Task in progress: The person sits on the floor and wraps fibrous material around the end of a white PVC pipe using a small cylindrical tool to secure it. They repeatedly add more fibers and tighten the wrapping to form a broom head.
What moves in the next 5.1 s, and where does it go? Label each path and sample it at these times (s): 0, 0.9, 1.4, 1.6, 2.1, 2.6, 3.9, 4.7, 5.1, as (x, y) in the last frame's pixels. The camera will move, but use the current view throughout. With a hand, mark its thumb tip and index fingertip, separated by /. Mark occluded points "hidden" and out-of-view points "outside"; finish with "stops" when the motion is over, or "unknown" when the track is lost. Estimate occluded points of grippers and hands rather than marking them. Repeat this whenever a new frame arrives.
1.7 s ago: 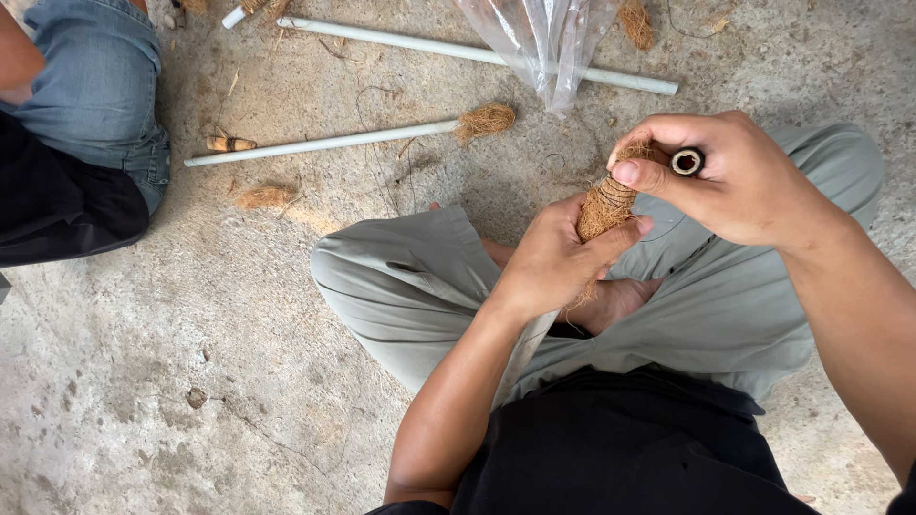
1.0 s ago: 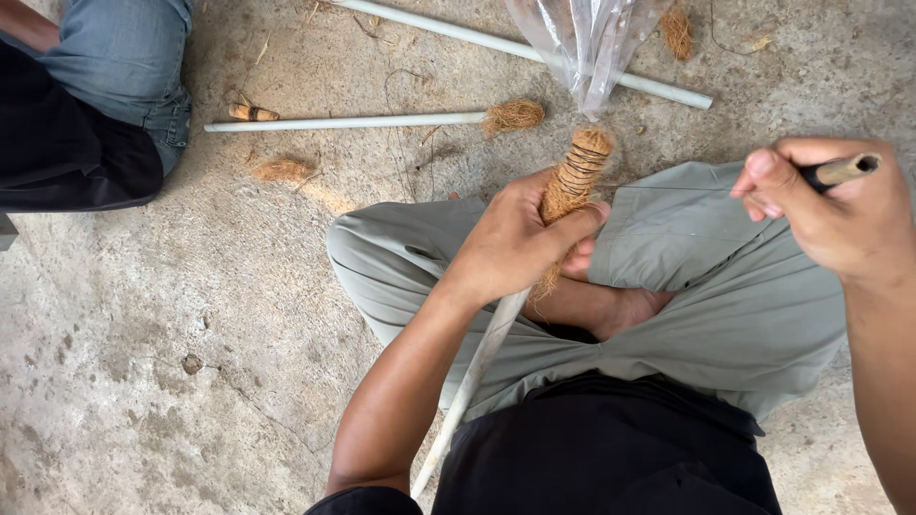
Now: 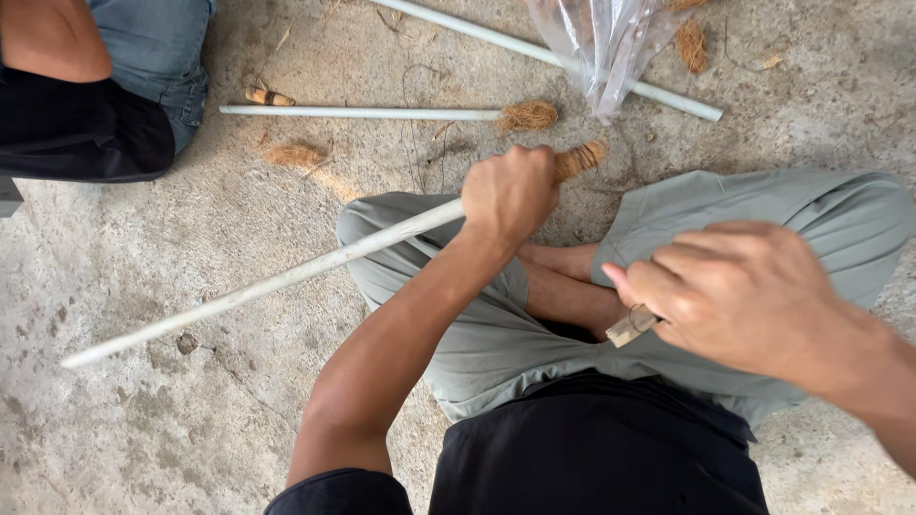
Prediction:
white PVC pipe with coconut fiber wrapped end: (343, 255) (477, 300) (451, 280) (485, 223) (464, 186) (453, 188) (442, 255) (443, 163) hidden
small bamboo spool of black thread: (640, 320) (670, 121) (678, 212) (689, 228) (698, 199) (724, 210) (606, 82) hidden hidden
left hand: (541, 177)/(535, 180) (642, 315)/(637, 296) (596, 219)/(584, 202) (547, 191)/(531, 181) (524, 158)/(512, 142) (510, 160)/(495, 194) (674, 306)/(619, 273) outside unknown
right hand: (616, 283)/(655, 289) (640, 158)/(694, 163) (626, 210)/(656, 247) (635, 210)/(659, 262) (638, 183)/(653, 244) (671, 188)/(632, 209) (565, 104)/(630, 113) outside unknown

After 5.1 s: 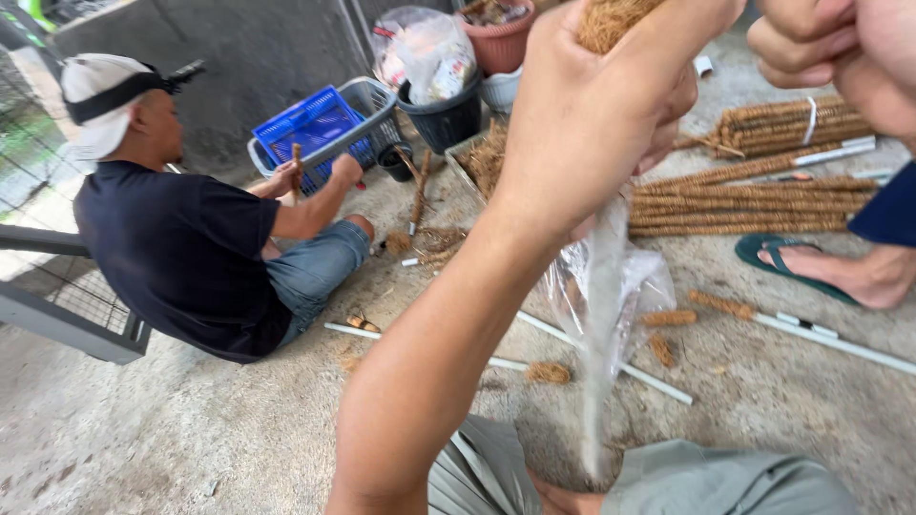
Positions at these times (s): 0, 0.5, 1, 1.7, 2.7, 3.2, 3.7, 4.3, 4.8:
white PVC pipe with coconut fiber wrapped end: (607, 236) (599, 207) (587, 225) (607, 214) (599, 235) (616, 249) (564, 225) (425, 376) (437, 366)
small bamboo spool of black thread: hidden hidden hidden hidden hidden hidden (857, 72) (601, 388) (579, 431)
left hand: (717, 8)/(667, 106) (690, 55)/(656, 119) (677, 42)/(666, 87) (653, 50)/(646, 20) (690, 30)/(678, 92) (747, 94)/(709, 144) (669, 163)/(651, 155) (540, 330)/(525, 327) (575, 338)/(567, 339)
right hand: outside/(746, 43) outside/(733, 44) outside/(743, 49) outside/(778, 43) outside/(813, 45) outside/(895, 11) (761, 72)/(809, 139) (570, 372)/(586, 411) (569, 411)/(595, 423)

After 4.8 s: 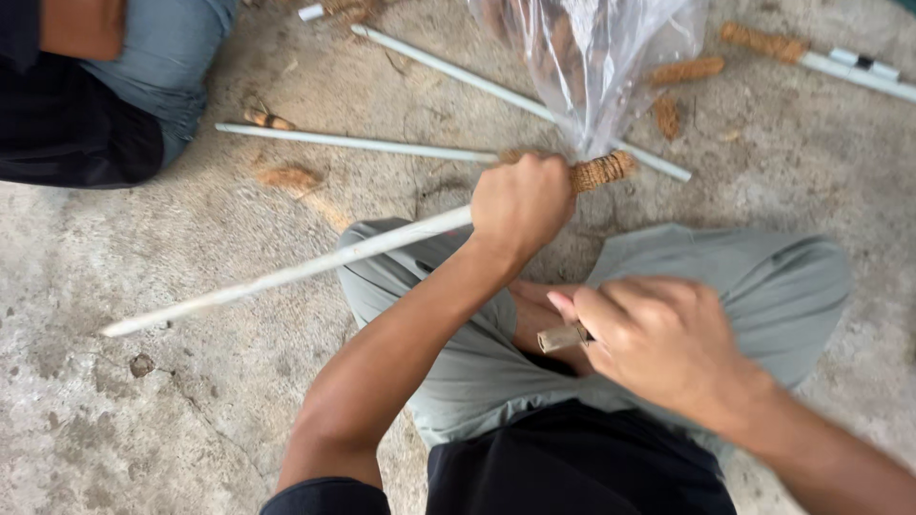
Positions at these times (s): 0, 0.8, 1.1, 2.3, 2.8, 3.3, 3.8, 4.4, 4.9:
white PVC pipe with coconut fiber wrapped end: (379, 246) (477, 295) (442, 290) (527, 184) (706, 120) (582, 35) (586, 13) (386, 169) (333, 246)
small bamboo spool of black thread: (572, 335) (598, 199) (470, 319) outside outside hidden hidden (913, 198) (626, 266)
left hand: (559, 187)/(547, 188) (645, 312)/(628, 319) (648, 315)/(633, 312) (676, 104)/(621, 123) unknown
right hand: (560, 311)/(593, 321) (614, 203)/(628, 211) (528, 276)/(540, 274) outside/(808, 186) unknown

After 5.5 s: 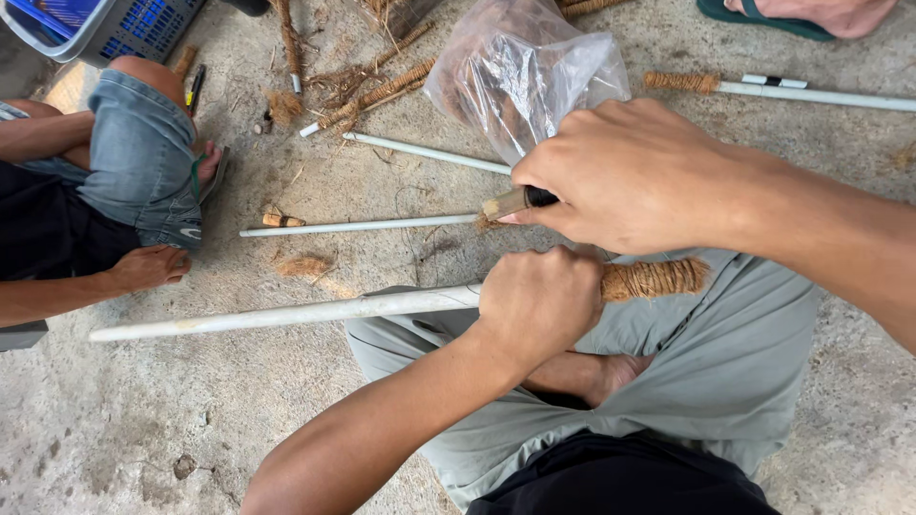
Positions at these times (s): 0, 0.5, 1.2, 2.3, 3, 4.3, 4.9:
white PVC pipe with coconut fiber wrapped end: (408, 302) (477, 308) (488, 286) (505, 253) (490, 286) (471, 280) (486, 250)
small bamboo spool of black thread: (521, 200) (605, 194) (661, 130) (619, 128) (617, 134) (588, 126) (577, 130)
left hand: (582, 281)/(572, 286) (596, 299)/(585, 270) (589, 220)/(585, 213) (525, 187)/(519, 189) (522, 178)/(481, 119) (525, 196)/(479, 164) (493, 172)/(483, 167)
right hand: (524, 219)/(569, 211) (562, 201)/(553, 238) (582, 162)/(580, 168) (547, 152)/(578, 170) (546, 158)/(582, 180) (524, 147)/(542, 163) (517, 152)/(537, 168)

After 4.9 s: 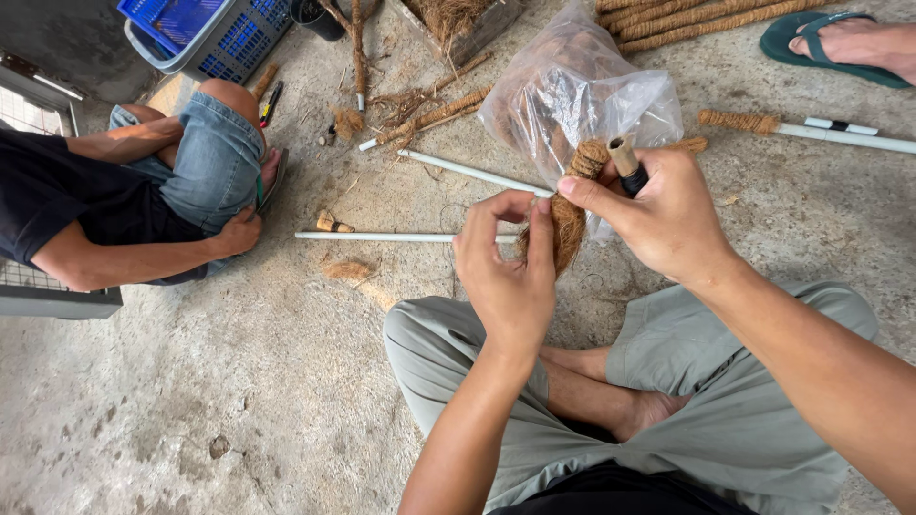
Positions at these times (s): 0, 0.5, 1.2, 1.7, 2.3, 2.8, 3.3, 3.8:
white PVC pipe with coconut fiber wrapped end: (530, 279) (496, 338) (511, 287) (453, 287) (486, 316) (488, 312) (486, 312) (492, 306)
small bamboo spool of black thread: (628, 167) (621, 167) (625, 177) (654, 265) (663, 227) (662, 232) (659, 222) (657, 219)
left hand: (542, 205)/(532, 199) (593, 227)/(537, 186) (587, 203)/(578, 199) (586, 205)/(562, 207) (606, 254)/(587, 247) (595, 282)/(572, 229) (573, 285)/(556, 272) (515, 287)/(506, 282)
right hand: (566, 186)/(585, 202) (563, 185)/(583, 201) (569, 187)/(587, 209) (609, 252)/(616, 280) (612, 234)/(603, 217) (615, 234)/(608, 240) (613, 224)/(614, 239) (611, 220)/(623, 244)

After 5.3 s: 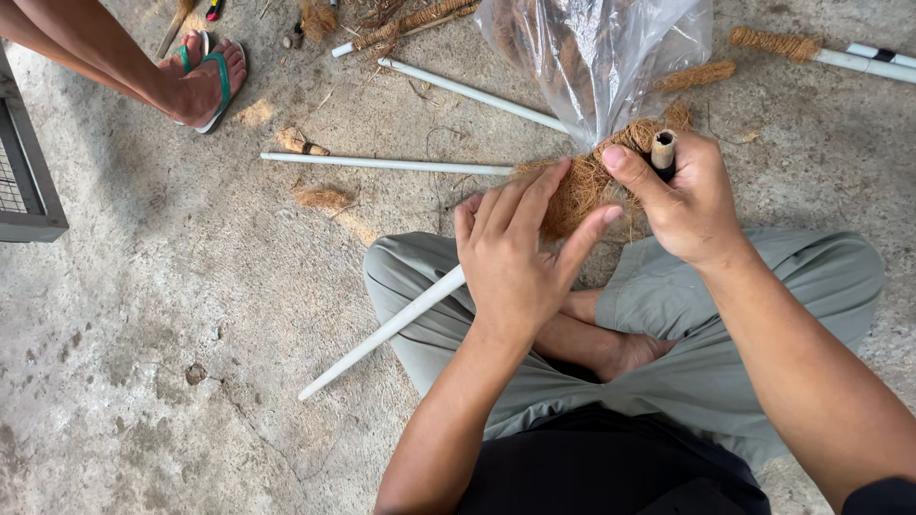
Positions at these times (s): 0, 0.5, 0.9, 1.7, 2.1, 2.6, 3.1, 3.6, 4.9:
white PVC pipe with coconut fiber wrapped end: (479, 263) (476, 262) (474, 263) (473, 267) (475, 269) (484, 258) (469, 269) (461, 275) (468, 262)
small bamboo spool of black thread: (663, 156) (661, 155) (653, 155) (641, 159) (649, 158) (660, 154) (639, 158) (628, 156) (627, 153)
left hand: (611, 218)/(560, 164) (603, 199)/(551, 144) (597, 189)/(565, 138) (612, 224)/(557, 162) (523, 184)/(513, 151) (476, 197)/(481, 150) (524, 188)/(515, 149) (520, 204)/(507, 166) (532, 199)/(519, 192)
right hand: (611, 153)/(625, 183) (607, 151)/(629, 186) (600, 154)/(618, 184) (591, 159)/(607, 188) (599, 158)/(632, 196) (607, 155)/(638, 197) (587, 156)/(622, 199) (574, 156)/(612, 196) (576, 150)/(601, 187)

